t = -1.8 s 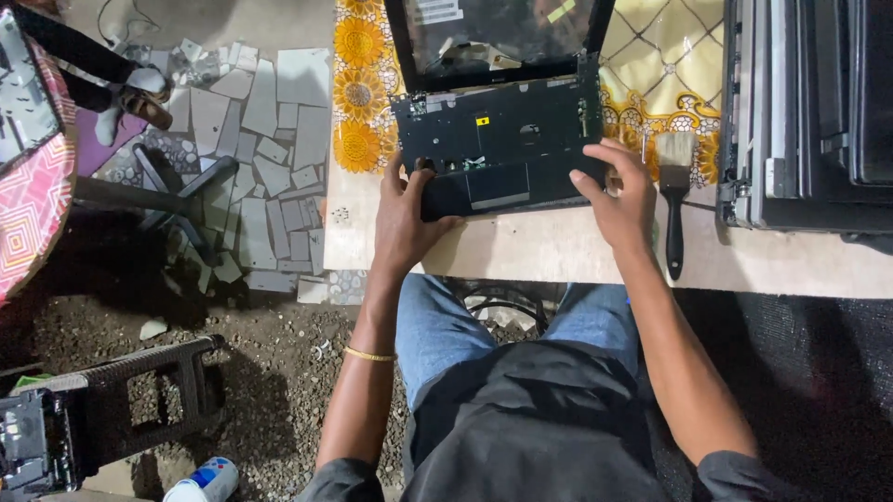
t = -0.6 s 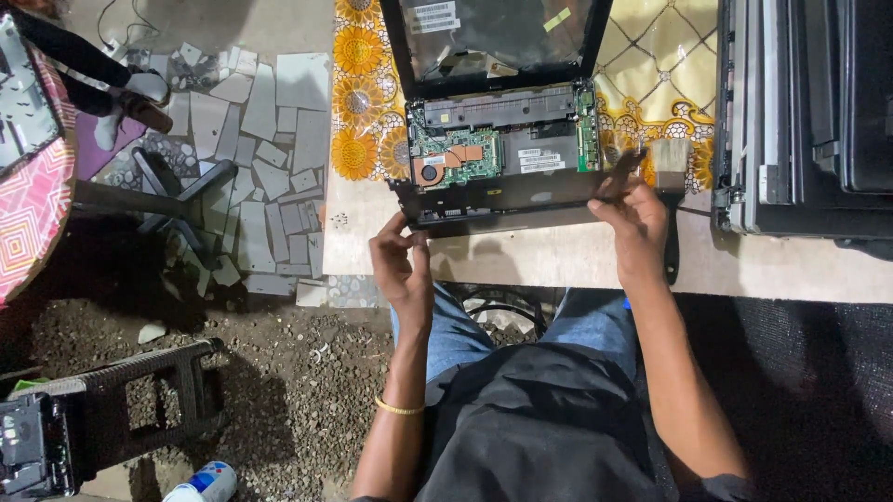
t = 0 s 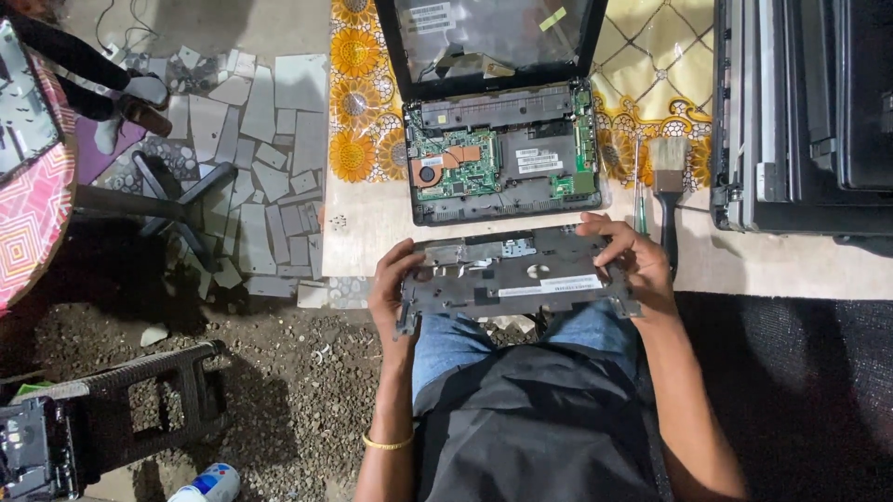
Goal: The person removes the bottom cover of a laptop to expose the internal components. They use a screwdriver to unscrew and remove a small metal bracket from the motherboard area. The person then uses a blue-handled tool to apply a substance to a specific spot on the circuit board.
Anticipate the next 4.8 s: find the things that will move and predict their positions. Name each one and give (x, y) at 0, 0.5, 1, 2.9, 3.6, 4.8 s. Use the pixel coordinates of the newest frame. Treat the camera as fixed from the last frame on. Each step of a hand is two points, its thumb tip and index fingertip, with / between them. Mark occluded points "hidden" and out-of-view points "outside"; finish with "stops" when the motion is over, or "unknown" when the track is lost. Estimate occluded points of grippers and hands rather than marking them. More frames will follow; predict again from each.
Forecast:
black laptop cover panel: (516, 276) (520, 280) (495, 283) hidden hidden hidden
left hand: (427, 272)/(423, 256) (416, 285)/(423, 274) (393, 280)/(387, 262) (386, 272)/(392, 259) (532, 261)/(545, 253) (560, 272)/(568, 263)
right hand: (595, 280)/(597, 266) (604, 250)/(599, 228) (597, 242)/(599, 222) unknown

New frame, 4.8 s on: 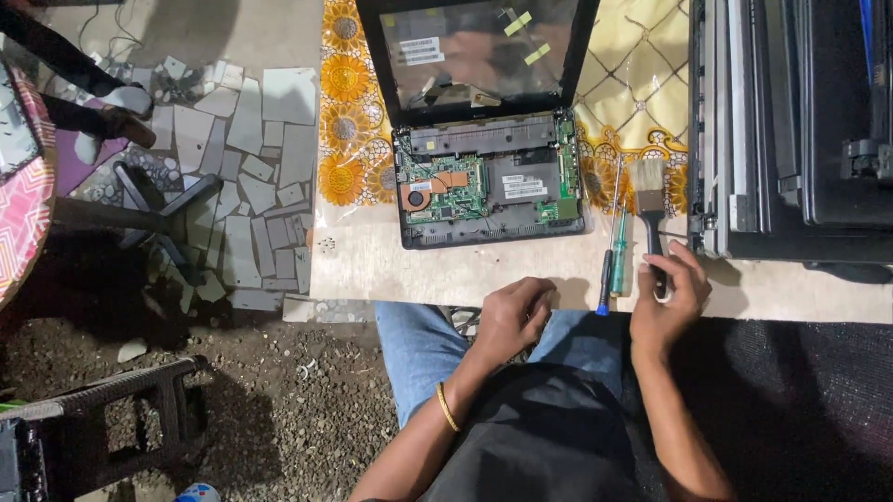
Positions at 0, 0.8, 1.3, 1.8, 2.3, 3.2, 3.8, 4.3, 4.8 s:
green-handled screwdriver: (618, 254) (624, 255) (636, 258) (658, 279) (666, 288) (594, 159) (591, 161) (587, 163) (584, 164)
left hand: (548, 297)/(555, 288) (549, 297)/(555, 289) (598, 293)/(594, 276) (603, 274)/(599, 271) (591, 289)/(579, 268) (563, 257)/(565, 252) (564, 144)/(564, 142) stops
right hand: (636, 270)/(648, 261) (610, 266)/(622, 277) (619, 271)/(624, 280) (649, 285)/(639, 270) (663, 285)/(644, 286) (591, 185)/(589, 174) stops

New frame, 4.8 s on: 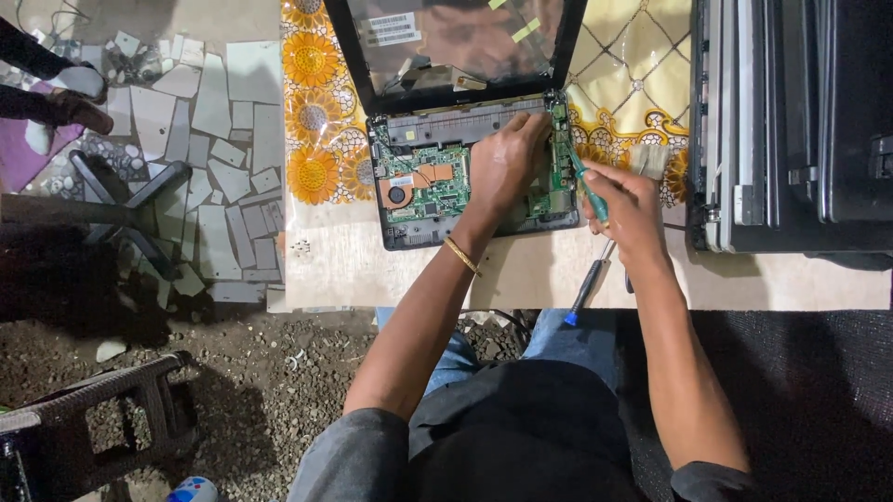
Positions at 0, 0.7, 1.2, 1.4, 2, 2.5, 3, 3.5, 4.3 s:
right hand: (586, 175)/(580, 165) (582, 175)/(579, 165) (579, 169)/(575, 162) (583, 165)/(576, 158) (588, 156)/(578, 155) (576, 161)/(572, 155) (593, 163)/(583, 154) (586, 157)/(577, 151) (587, 157)/(579, 152)

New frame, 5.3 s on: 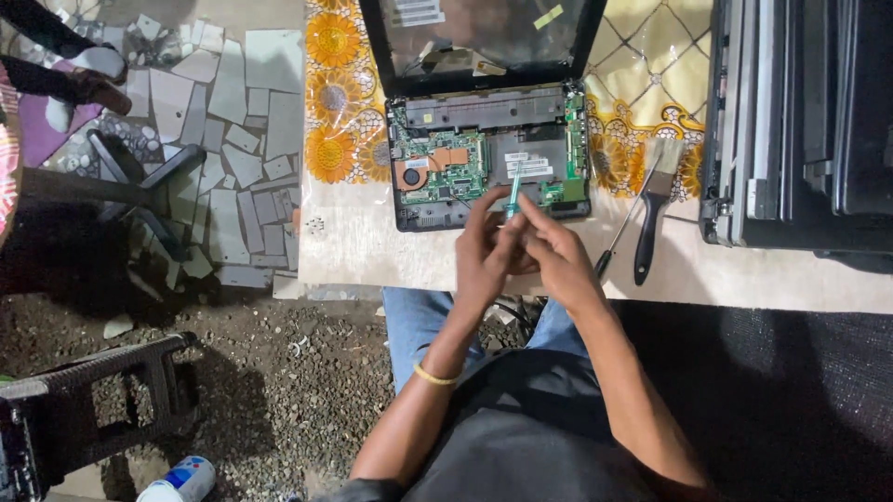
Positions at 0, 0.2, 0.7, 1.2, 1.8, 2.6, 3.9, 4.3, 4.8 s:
green-handled screwdriver: (512, 204) (469, 210) (391, 217) (385, 203) (379, 194) (381, 186) (400, 161) (409, 176) (408, 176)
left hand: (518, 217)/(511, 188) (464, 228)/(466, 200) (401, 212)/(394, 194) (390, 200)/(387, 182) (386, 196)/(381, 174) (382, 192)/(383, 173) (386, 169)/(397, 157) (405, 195)/(404, 175) (407, 194)/(403, 175)
right hand: (526, 236)/(514, 192) (485, 243)/(465, 203) (422, 121)/(411, 113) (415, 126)/(419, 129) (420, 124)/(427, 126) (419, 124)/(422, 125) (414, 120)/(422, 124) (415, 119)/(425, 123) (415, 114)/(420, 114)

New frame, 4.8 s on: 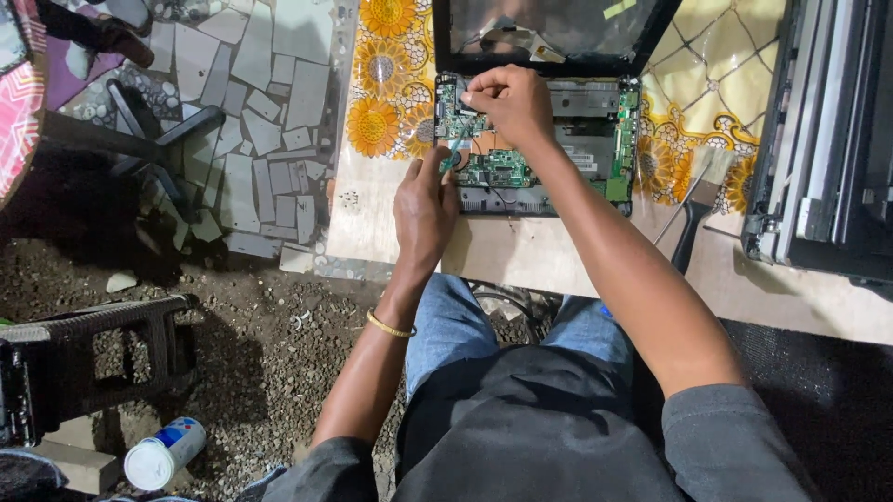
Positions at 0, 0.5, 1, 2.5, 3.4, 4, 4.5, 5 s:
green-handled screwdriver: (452, 156) (425, 201) (431, 203) (424, 190) (421, 166) (417, 156) (426, 148) (429, 138)
left hand: (448, 175)/(447, 154) (430, 208)/(423, 191) (431, 215)/(426, 196) (423, 196)/(425, 182) (416, 178)/(420, 167) (406, 163)/(412, 155) (421, 159)/(428, 148) (416, 142)/(428, 137)
right hand: (464, 94)/(469, 94) (502, 80)/(500, 71) (500, 215)/(516, 209) (469, 139)/(464, 134) (470, 139)/(464, 138) (472, 137)/(465, 137) (464, 142)/(465, 139) (466, 146)/(464, 144)

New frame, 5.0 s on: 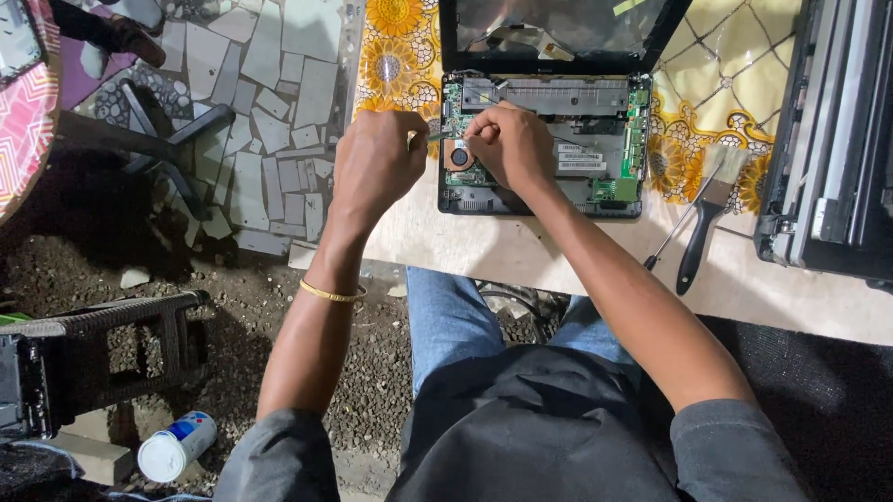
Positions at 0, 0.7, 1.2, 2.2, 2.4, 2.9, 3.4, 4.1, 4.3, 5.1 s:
green-handled screwdriver: (435, 137) (439, 133) (443, 134) (431, 149) (423, 146) (426, 158) (424, 160) (421, 151) (420, 147) (432, 148)
left hand: (423, 141)/(435, 135) (420, 142)/(435, 140) (415, 127)/(426, 151) (416, 150)/(430, 145) (409, 150)/(418, 145) (415, 163)/(424, 158) (413, 168)/(423, 162) (406, 161)/(416, 153) (408, 158)/(417, 150) (421, 152)/(427, 156)

